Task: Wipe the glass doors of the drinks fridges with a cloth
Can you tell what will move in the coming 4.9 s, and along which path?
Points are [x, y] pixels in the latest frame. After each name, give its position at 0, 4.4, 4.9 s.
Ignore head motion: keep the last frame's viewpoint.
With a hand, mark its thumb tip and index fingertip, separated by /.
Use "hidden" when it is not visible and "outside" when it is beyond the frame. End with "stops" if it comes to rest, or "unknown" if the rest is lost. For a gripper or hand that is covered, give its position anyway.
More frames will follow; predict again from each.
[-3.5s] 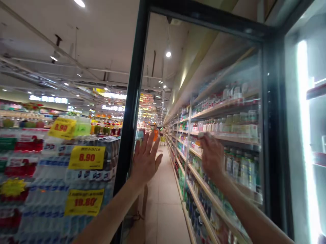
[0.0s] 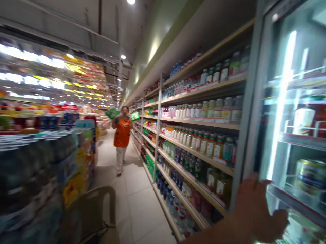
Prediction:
small patterned cleaning cloth: hidden [295, 163] outside

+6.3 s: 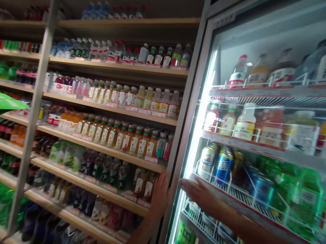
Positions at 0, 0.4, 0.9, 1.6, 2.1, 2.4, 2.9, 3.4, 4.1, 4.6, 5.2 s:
small patterned cleaning cloth: [184, 183] [193, 185] [226, 160] [278, 232] outside outside outside [232, 193] [203, 156] [185, 204] [193, 170]
left hand: [167, 187]/[168, 175] [185, 189]/[186, 175] [196, 194]/[198, 178] [238, 222]/[231, 197] [246, 231]/[248, 206] [234, 224]/[240, 205] [211, 210]/[217, 191] [198, 205]/[201, 186] [175, 206]/[180, 186] [165, 215]/[170, 192] [182, 209]/[186, 188]
right hand: [194, 190]/[181, 185] [210, 191]/[193, 182] [243, 181]/[224, 166] outside outside outside outside [255, 212]/[229, 195] [214, 169]/[200, 161] [196, 211]/[179, 205] [203, 178]/[189, 172]

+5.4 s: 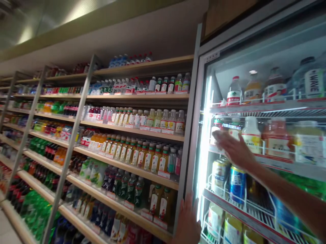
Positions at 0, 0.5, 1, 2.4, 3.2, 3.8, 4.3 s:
small patterned cleaning cloth: [218, 136] [219, 118] [220, 156] hidden outside outside [211, 123]
left hand: [198, 223]/[198, 200] [204, 223]/[201, 199] [199, 224]/[202, 201] [257, 241]/[267, 219] [257, 206]/[259, 188] [225, 173]/[225, 161] [210, 189]/[209, 174]
right hand: [225, 150]/[213, 141] [221, 131]/[213, 124] [231, 170]/[217, 161] unknown

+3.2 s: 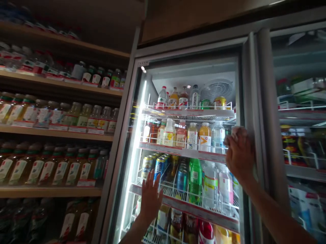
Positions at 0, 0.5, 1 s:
small patterned cleaning cloth: [238, 134] [206, 100] [136, 125]
left hand: [159, 188]/[160, 174] [143, 169]/[145, 157] [128, 187]/[131, 173]
right hand: [226, 149]/[224, 137] [196, 114]/[195, 107] [141, 131]/[134, 126]

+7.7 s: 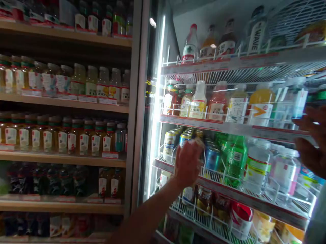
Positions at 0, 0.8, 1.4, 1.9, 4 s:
small patterned cleaning cloth: [197, 144] [192, 86] [216, 74] [295, 101] hidden
left hand: [195, 159]/[199, 144] [186, 95]/[187, 79] [201, 86]/[214, 75] [267, 103]/[290, 92] [173, 183]/[176, 170]
right hand: [295, 138]/[289, 120] [298, 137]/[295, 123] [304, 140]/[300, 124] [311, 137]/[321, 117] unknown

